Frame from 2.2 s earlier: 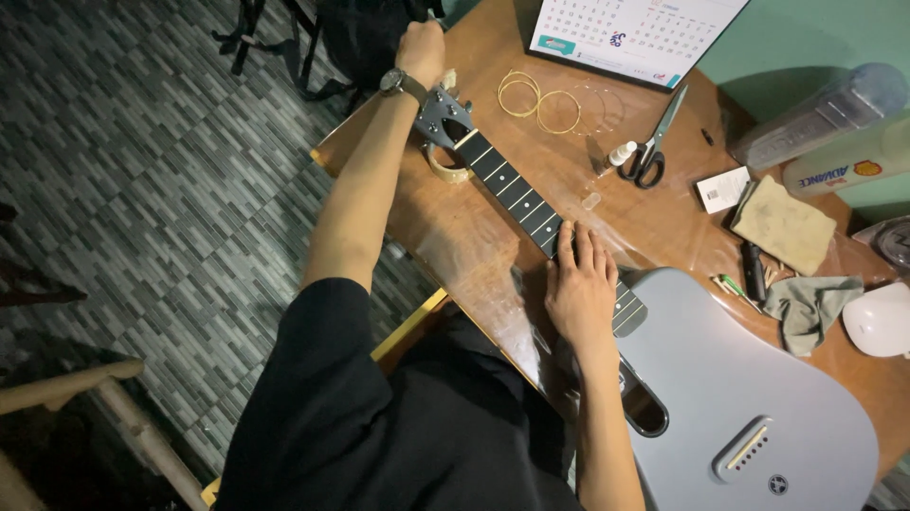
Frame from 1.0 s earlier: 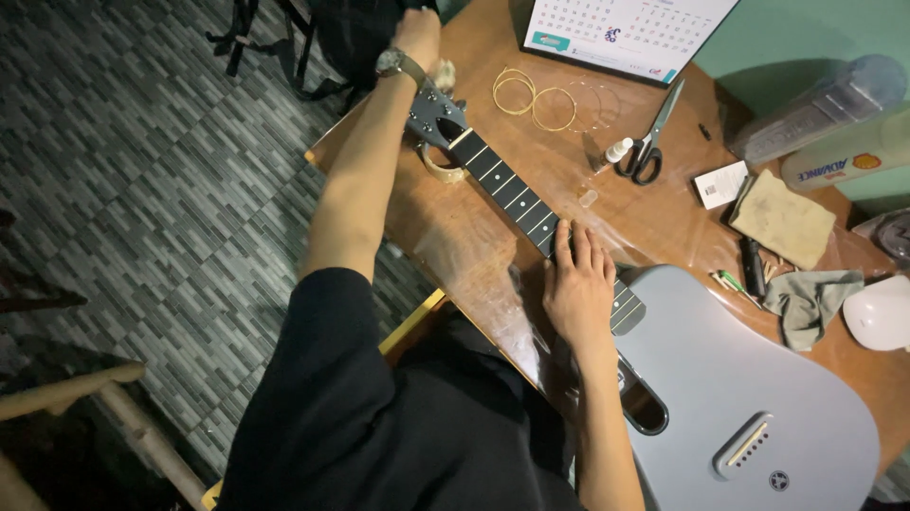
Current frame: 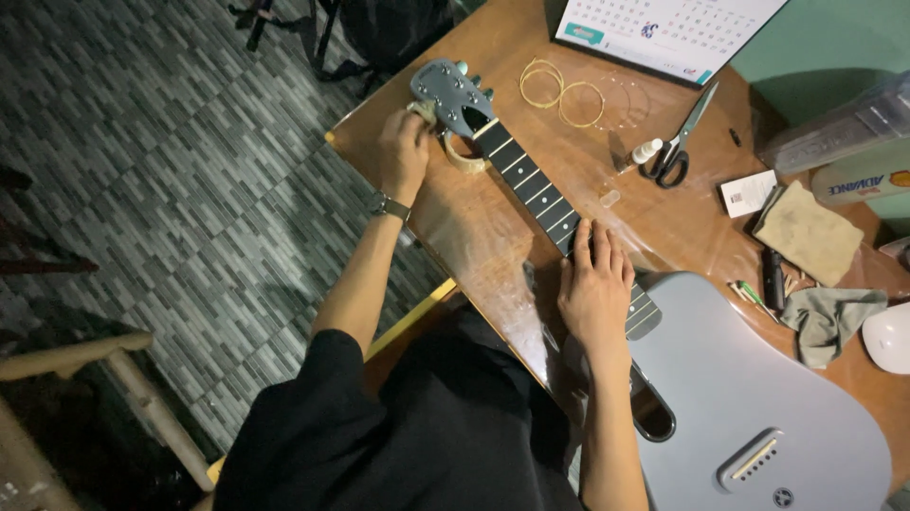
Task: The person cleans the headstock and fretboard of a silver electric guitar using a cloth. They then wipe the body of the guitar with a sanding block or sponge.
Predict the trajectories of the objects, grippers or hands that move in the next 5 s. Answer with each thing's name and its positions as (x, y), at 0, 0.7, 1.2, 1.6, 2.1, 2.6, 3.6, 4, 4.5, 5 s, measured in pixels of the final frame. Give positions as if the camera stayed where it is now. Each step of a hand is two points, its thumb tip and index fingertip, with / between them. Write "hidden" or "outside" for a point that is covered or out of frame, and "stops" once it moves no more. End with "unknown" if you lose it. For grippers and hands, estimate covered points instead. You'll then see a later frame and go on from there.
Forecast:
small pale yellow cleaning cloth: (421, 112) (411, 115) (424, 133) (398, 133) (415, 90) (442, 130) (481, 100) (458, 131) (490, 124) (503, 122)
left hand: (425, 129)/(422, 122) (422, 123)/(422, 123) (443, 125)/(429, 132) (396, 125)/(397, 124) (424, 131)/(433, 109) (460, 156)/(460, 155) (483, 125)/(496, 114) (462, 144)/(458, 152) (487, 148)/(486, 148) (519, 144)/(528, 141)

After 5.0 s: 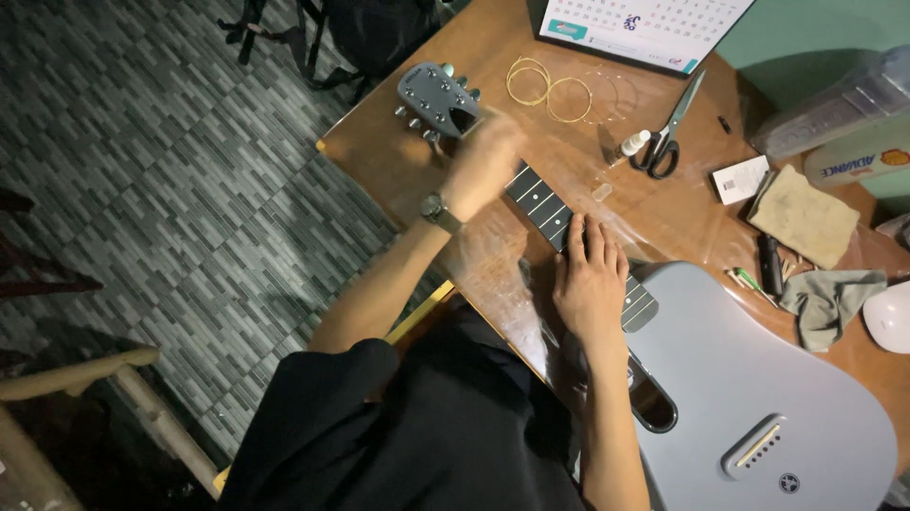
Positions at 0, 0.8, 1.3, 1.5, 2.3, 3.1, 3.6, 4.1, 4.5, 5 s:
small pale yellow cleaning cloth: (491, 124) (567, 218) (604, 260) (613, 240) (707, 314) (656, 265) (685, 277) (810, 361) (705, 371) (704, 390)
left hand: (508, 144)/(516, 141) (566, 256)/(585, 245) (524, 205)/(527, 179) (537, 216)/(539, 188) (609, 278)/(612, 233) (611, 274)/(614, 233) (608, 277)/(614, 236) (610, 278)/(617, 238) (686, 359)/(709, 300) (721, 401)/(734, 396)
right hand: (558, 261)/(578, 219) (574, 274)/(595, 232) (549, 292)/(596, 261) (551, 266)/(603, 237) (654, 336)/(676, 317) (673, 290)/(666, 280) (662, 304)/(665, 287) (759, 387)/(789, 352) (733, 402)/(752, 382) (737, 404)/(743, 403)

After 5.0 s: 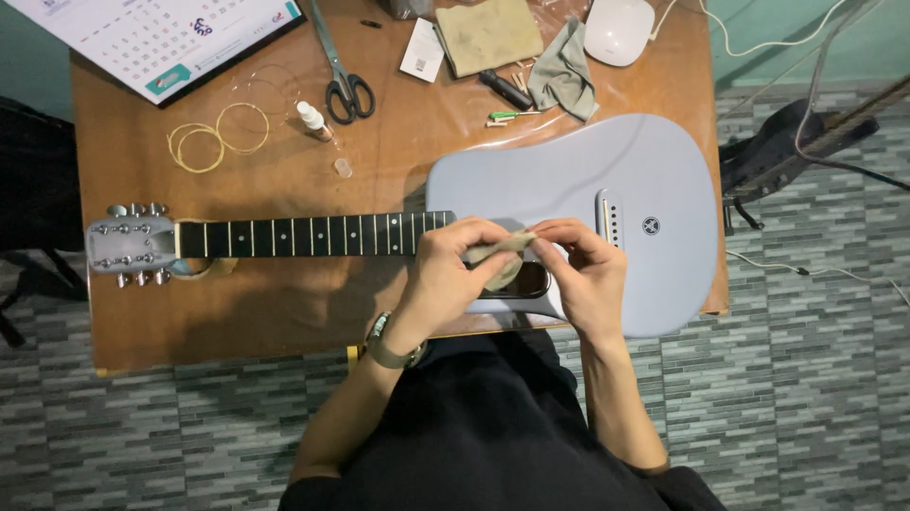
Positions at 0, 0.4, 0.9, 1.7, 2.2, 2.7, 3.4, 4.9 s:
small pale yellow cleaning cloth: (500, 257) (527, 270) (590, 159) (512, 160) (539, 230) (515, 176) (648, 132) (593, 143)
left hand: (514, 255)/(514, 244) (506, 243)/(507, 238) (472, 196)/(456, 170) (342, 235)/(320, 252) (346, 229)/(345, 229) (344, 224)/(334, 237) stops
right hand: (532, 240)/(535, 235) (570, 252)/(603, 238) (580, 207)/(591, 180) (484, 186)/(489, 143) (514, 244)/(525, 198) (497, 177)/(512, 146) (590, 118)/(609, 101) (557, 155)/(586, 117)

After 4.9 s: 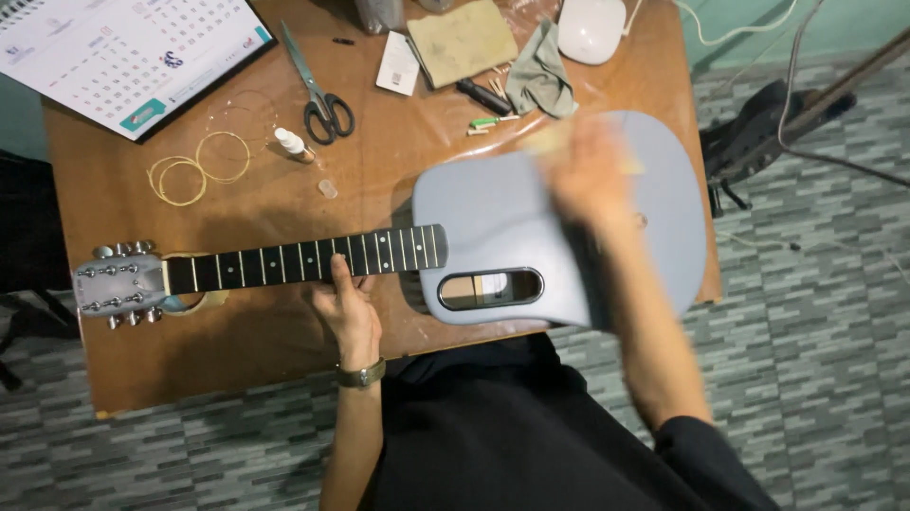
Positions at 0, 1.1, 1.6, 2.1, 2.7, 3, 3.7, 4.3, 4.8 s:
small pale yellow cleaning cloth: (580, 149) (523, 214) (442, 278) (450, 285) (537, 217) (532, 191) (569, 259) (633, 227) (639, 214)
right hand: (545, 163)/(572, 124) (483, 255)/(498, 195) (438, 306)/(437, 273) (420, 310)/(402, 286) (572, 234)/(583, 188) (494, 255)/(511, 202) (508, 316)/(563, 261) (602, 269)/(636, 232) (601, 259)/(637, 215)

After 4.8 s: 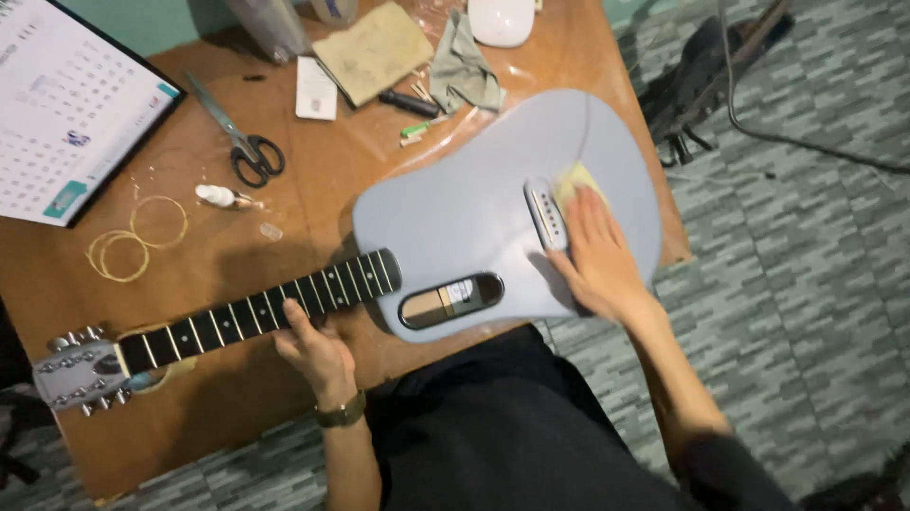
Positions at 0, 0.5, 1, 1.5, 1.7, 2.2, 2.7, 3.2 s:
small pale yellow cleaning cloth: (577, 192) (460, 159) (547, 155) (636, 150) (660, 208) (665, 257) (633, 257) (530, 265)
left hand: (286, 301)/(286, 307) (286, 307)/(300, 326) (284, 305)/(302, 333) (285, 304)/(303, 335) (286, 294)/(278, 307) stops
right hand: (549, 245)/(576, 192) (454, 213)/(467, 151) (453, 162)/(456, 138) (632, 163)/(630, 132) (639, 240)/(659, 200) (594, 307)/(647, 262) (556, 309)/(610, 260) (483, 332)/(519, 265)

